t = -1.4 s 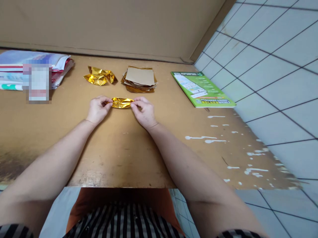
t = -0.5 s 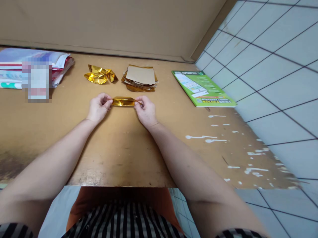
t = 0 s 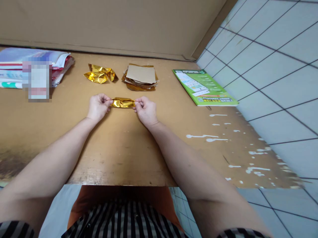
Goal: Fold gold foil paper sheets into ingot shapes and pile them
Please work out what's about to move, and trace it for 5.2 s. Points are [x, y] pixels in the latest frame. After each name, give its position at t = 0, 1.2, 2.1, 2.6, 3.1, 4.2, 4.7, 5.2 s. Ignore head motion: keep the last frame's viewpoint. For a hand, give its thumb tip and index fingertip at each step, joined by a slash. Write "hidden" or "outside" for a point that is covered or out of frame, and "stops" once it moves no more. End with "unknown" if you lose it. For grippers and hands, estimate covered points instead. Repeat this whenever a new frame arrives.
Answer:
gold foil paper ingot: [123, 103] [122, 104] [121, 103] [119, 101] [119, 101] [123, 107] [125, 93] [103, 75]
left hand: [112, 101]/[109, 101] [114, 102]/[108, 102] [109, 97]/[107, 98] [108, 96]/[105, 97] [108, 95]/[105, 97] [113, 101]/[110, 101] [108, 89]/[105, 96] [106, 90]/[105, 97]
right hand: [133, 102]/[131, 103] [132, 103]/[132, 105] [131, 102]/[133, 98] [131, 108]/[126, 104] [131, 104]/[128, 105] [133, 105]/[134, 107] [130, 95]/[135, 97] unknown

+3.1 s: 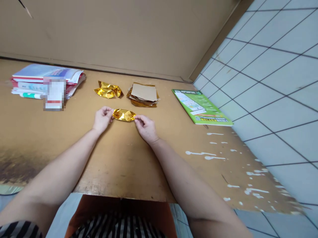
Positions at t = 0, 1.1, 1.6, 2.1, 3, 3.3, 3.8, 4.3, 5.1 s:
gold foil paper ingot: [124, 115] [127, 121] [129, 108] [110, 92] stops
gold foil sheet with tan backing: [144, 93] [144, 93] [144, 93] [144, 93] [146, 91] [142, 92] [125, 122] [126, 125] [133, 123]
left hand: [115, 110]/[112, 111] [119, 115]/[116, 115] [115, 105]/[112, 110] [113, 105]/[111, 111] [115, 106]/[112, 111] [114, 108]/[112, 111] [108, 122]/[116, 113] [115, 111]/[119, 120] [124, 125]/[126, 115]
right hand: [135, 119]/[131, 119] [136, 120]/[137, 121] [134, 111]/[138, 113] unknown

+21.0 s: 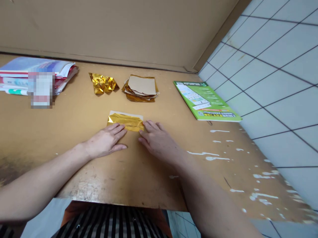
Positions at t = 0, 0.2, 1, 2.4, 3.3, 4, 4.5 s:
left hand: [126, 147]/[126, 132] [126, 147]/[127, 132] [126, 147]/[128, 132] [116, 137]/[113, 135] [113, 136]/[114, 131] [114, 136]/[112, 134] [123, 145]/[125, 131]
right hand: [139, 137]/[139, 134] [134, 136]/[132, 133] [124, 141]/[123, 132] [143, 137]/[140, 137] [144, 136]/[141, 138] [137, 132]/[133, 132] [126, 143]/[125, 131]

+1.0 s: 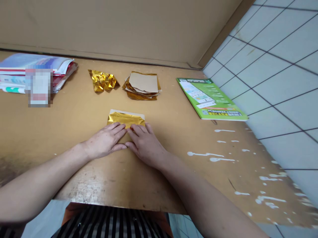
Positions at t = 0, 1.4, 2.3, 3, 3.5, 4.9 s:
left hand: [127, 147]/[129, 131] [116, 137]/[113, 134] [113, 135]/[114, 131] [114, 136]/[112, 134] [123, 145]/[126, 131] [114, 134]/[113, 133]
right hand: [125, 141]/[124, 131] [144, 136]/[141, 136] [145, 136]/[142, 138] [138, 132]/[134, 132] [126, 142]/[125, 130] [143, 137]/[139, 140]

